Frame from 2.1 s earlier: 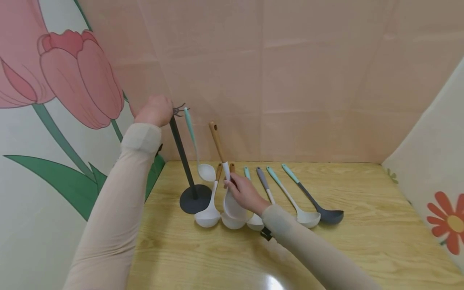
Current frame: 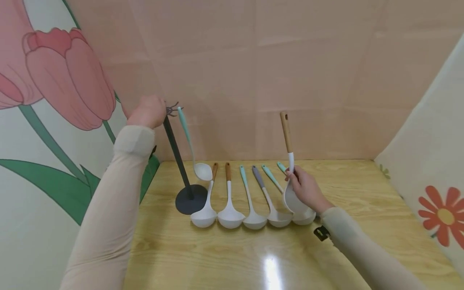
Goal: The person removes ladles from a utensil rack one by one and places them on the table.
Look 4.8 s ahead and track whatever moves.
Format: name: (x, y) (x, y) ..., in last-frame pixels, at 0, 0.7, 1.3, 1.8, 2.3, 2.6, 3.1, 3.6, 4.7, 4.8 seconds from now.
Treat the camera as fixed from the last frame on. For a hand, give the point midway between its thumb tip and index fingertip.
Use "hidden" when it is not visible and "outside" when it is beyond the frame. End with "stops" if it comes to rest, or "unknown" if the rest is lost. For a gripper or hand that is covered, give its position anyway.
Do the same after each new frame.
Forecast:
white ladle with wooden handle: (291, 163) (331, 152) (337, 169) (329, 184) (329, 190) stops
right hand: (296, 174) (336, 162) (343, 175) (339, 190) (340, 198) (344, 197) (346, 198) (342, 194) (321, 181) (318, 180)

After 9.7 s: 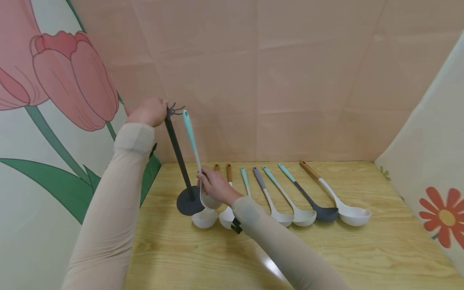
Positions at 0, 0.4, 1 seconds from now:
white ladle with turquoise handle: (198, 160) (205, 163) (216, 166)
right hand: (206, 178) (213, 179) (225, 182)

